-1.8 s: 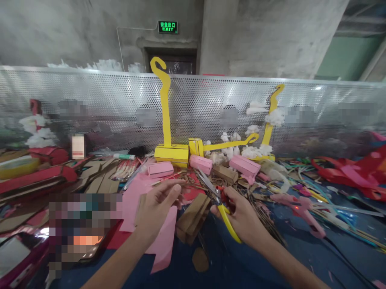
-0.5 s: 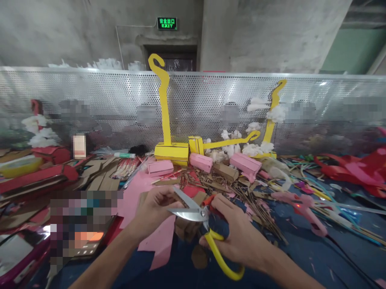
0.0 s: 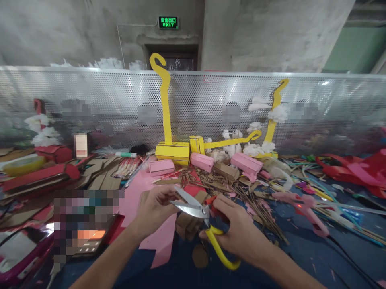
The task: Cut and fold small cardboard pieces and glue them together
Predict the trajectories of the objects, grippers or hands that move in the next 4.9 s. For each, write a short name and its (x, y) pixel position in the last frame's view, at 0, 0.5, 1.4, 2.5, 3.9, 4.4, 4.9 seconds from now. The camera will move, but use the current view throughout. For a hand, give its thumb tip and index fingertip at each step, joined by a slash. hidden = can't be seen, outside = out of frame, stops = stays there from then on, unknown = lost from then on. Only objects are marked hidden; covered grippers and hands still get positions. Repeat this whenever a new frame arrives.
scissors with yellow and red handles: (206, 215) (209, 211) (208, 215) (210, 216) (213, 206) stops
left hand: (187, 204)/(190, 198) (186, 201)/(187, 198) (191, 208)/(192, 208) (193, 212)/(196, 211) (189, 200)/(187, 202) (189, 200)/(191, 199) (188, 199)/(192, 200)
right hand: (203, 231)/(219, 222) (216, 218)/(222, 219) (203, 231)/(216, 219) (206, 226)/(220, 220) (216, 212)/(220, 205) stops

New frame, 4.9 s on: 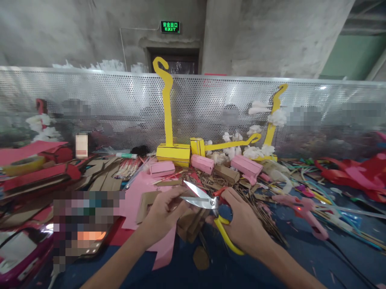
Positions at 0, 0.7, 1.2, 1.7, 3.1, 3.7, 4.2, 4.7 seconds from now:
small flat cardboard piece: (183, 193) (182, 198) (182, 197) (182, 199) (182, 197) (181, 199) stops
left hand: (189, 200)/(193, 201) (188, 200)/(192, 206) (186, 203)/(192, 201) (185, 206)/(191, 206) (186, 202)/(191, 203) (187, 202)/(191, 204) (185, 203)/(190, 204) (184, 207)/(193, 205)

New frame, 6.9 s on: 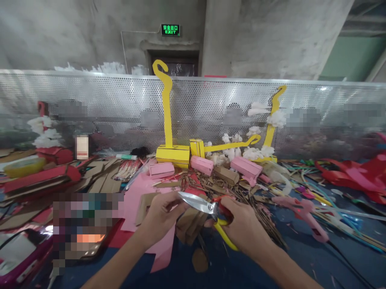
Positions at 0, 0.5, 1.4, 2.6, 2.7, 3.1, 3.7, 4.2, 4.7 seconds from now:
scissors with yellow and red handles: (213, 210) (212, 212) (212, 211) (216, 207) (217, 203) (216, 201) (212, 207) stops
small flat cardboard piece: (182, 201) (182, 202) (181, 200) (187, 198) (189, 196) (183, 194) (183, 196) (182, 200) (181, 200)
left hand: (186, 202)/(190, 205) (183, 207)/(193, 205) (186, 205)/(192, 205) (187, 201)/(192, 203) (187, 199)/(192, 201) (187, 196)/(189, 195) (185, 205)/(192, 202) (183, 207)/(193, 205) (189, 202)/(191, 206)
right hand: (216, 217)/(223, 217) (210, 220)/(220, 214) (211, 217)/(221, 213) (219, 211)/(226, 216) (218, 209)/(225, 210) (215, 207)/(221, 203) (218, 214)/(217, 205) (219, 213)/(220, 212) (221, 213)/(229, 217)

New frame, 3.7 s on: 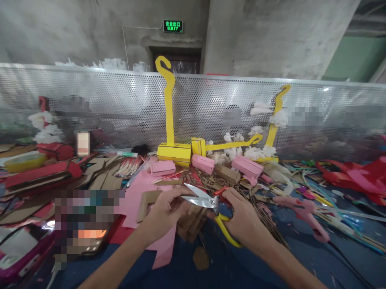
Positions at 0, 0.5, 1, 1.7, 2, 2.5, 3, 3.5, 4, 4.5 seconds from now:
left hand: (187, 203)/(195, 201) (185, 205)/(195, 203) (191, 200)/(193, 205) (188, 192)/(189, 186) (190, 197)/(192, 195) (190, 200)/(192, 201) (190, 199)/(192, 199) (188, 193)/(188, 186) (190, 196)/(191, 193) (190, 202)/(193, 198)
right hand: (220, 212)/(219, 204) (221, 212)/(222, 211) (222, 211)/(231, 216) (213, 212)/(221, 208) (214, 214)/(220, 209) (213, 217)/(220, 213) (212, 215)/(226, 217) (215, 206)/(227, 208) (214, 214)/(217, 204) (215, 215)/(217, 205)

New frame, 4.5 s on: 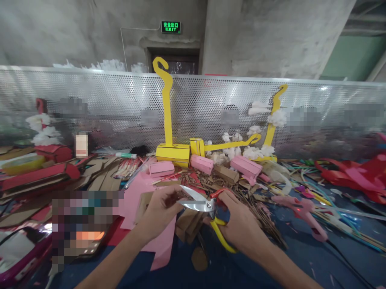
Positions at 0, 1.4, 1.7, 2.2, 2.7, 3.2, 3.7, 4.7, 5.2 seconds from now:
scissors with yellow and red handles: (210, 207) (212, 205) (212, 206) (213, 206) (214, 206) (213, 206) (213, 207) (212, 210) (231, 187)
left hand: (188, 202)/(191, 198) (187, 201)/(189, 197) (187, 202)/(191, 198) (189, 200)/(190, 198) (190, 198)/(190, 198) (187, 203)/(193, 202) (189, 202)/(192, 203) (191, 208)/(195, 209) (186, 193)/(192, 185)
right hand: (213, 215)/(215, 206) (214, 214)/(218, 206) (212, 213)/(219, 208) (215, 211)/(221, 209) (224, 212)/(223, 211) (215, 212)/(221, 206) (215, 211)/(223, 211) (217, 212)/(223, 215) (235, 194)/(237, 195)

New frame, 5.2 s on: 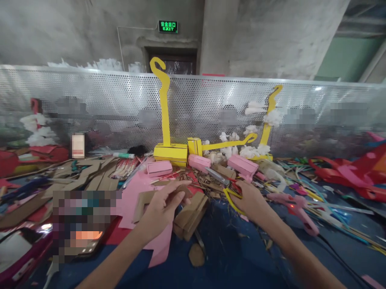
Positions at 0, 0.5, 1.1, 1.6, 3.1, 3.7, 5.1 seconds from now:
scissors with yellow and red handles: (227, 185) (231, 194) stops
small flat cardboard piece: (183, 192) (200, 198) (217, 187) (204, 201) (205, 204) (206, 202) (195, 227)
folded open brown cardboard box: (191, 216) (193, 217) (193, 199) (189, 204) (193, 206) (194, 205) (180, 213)
left hand: (183, 192)/(189, 184) (193, 207)/(196, 200) (186, 209)/(189, 193) (197, 214)/(195, 192) (197, 215)/(198, 194) (196, 210)/(197, 191) (176, 186)/(188, 200)
right hand: (231, 192)/(233, 193) (208, 210)/(202, 196) (219, 187)/(219, 191) (207, 202)/(210, 215) (208, 200)/(215, 220) (208, 200)/(215, 220) (210, 199)/(209, 205)

